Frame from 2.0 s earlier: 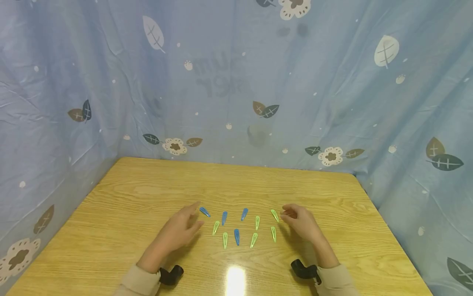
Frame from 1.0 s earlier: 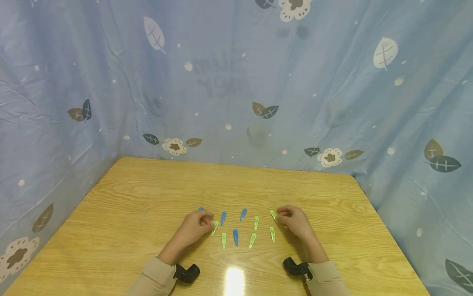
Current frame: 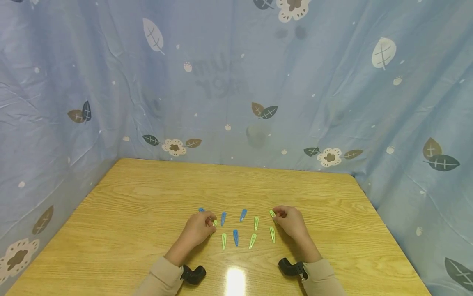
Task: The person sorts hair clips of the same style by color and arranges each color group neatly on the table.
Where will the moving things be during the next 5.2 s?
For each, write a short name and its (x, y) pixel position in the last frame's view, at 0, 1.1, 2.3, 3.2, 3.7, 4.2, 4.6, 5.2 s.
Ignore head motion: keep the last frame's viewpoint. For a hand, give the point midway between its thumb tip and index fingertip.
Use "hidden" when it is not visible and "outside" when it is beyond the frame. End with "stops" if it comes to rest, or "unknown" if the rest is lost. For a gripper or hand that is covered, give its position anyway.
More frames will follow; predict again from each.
green snap hair clip: (214, 224) (213, 224) (212, 209) (213, 190) stops
left hand: (217, 226) (216, 223) (213, 208) (214, 188) stops

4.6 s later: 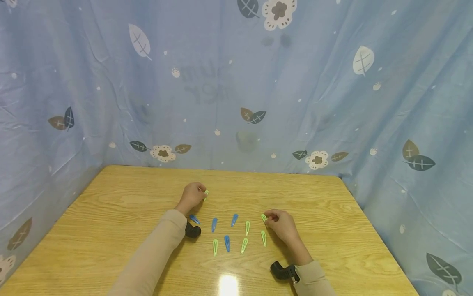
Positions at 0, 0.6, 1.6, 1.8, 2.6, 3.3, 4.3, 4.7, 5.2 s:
green snap hair clip: (264, 218) (264, 218) (264, 218) (265, 218) (254, 208) (233, 199) (212, 194) (209, 194) (207, 194)
right hand: (266, 220) (266, 220) (267, 220) (267, 220) (256, 206) (235, 198) (213, 193) stops

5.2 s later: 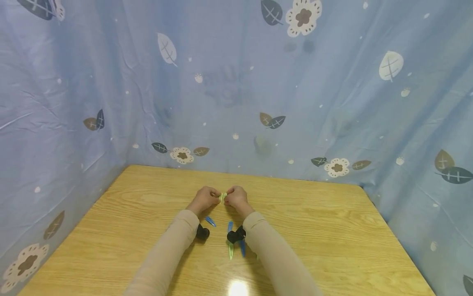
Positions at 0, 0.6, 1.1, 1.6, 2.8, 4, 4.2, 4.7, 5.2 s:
right hand: (227, 198) (227, 197) (240, 195) (258, 210) (283, 241) (282, 246) (282, 246) (284, 240) (284, 237)

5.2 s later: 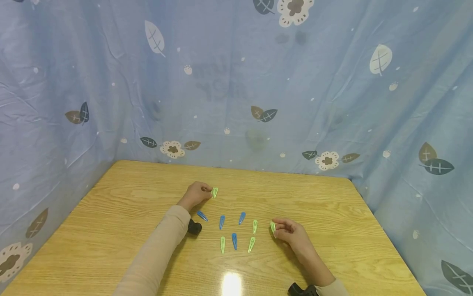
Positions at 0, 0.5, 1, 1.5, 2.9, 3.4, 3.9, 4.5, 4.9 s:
green snap hair clip: (273, 229) (265, 223) (251, 213) (236, 204) (219, 192) stops
right hand: (275, 229) (266, 224) (253, 213) (237, 203) (220, 192) (221, 193) (220, 192) (228, 191) (239, 197)

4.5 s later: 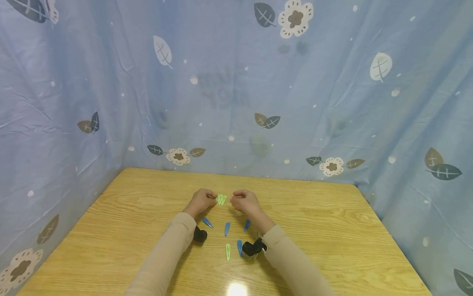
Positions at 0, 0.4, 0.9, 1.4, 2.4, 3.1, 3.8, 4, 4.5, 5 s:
green snap hair clip: (260, 234) (260, 234) (260, 234) (260, 234) (260, 231) (260, 230) (259, 228) (258, 226) (255, 221) (247, 213)
right hand: (233, 197) (244, 204) (257, 217) (265, 229) (261, 234) (261, 234) (261, 228) (260, 227) (257, 221) (249, 213)

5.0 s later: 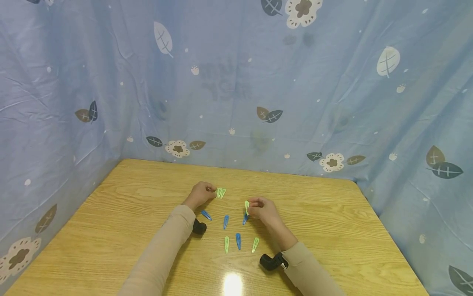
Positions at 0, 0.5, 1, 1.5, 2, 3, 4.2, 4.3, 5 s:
green snap hair clip: (247, 206) (240, 199) (232, 194) (228, 193) stops
right hand: (248, 206) (242, 199) (233, 194) (229, 194) (229, 194) (230, 196) (250, 205) (252, 209) (261, 237)

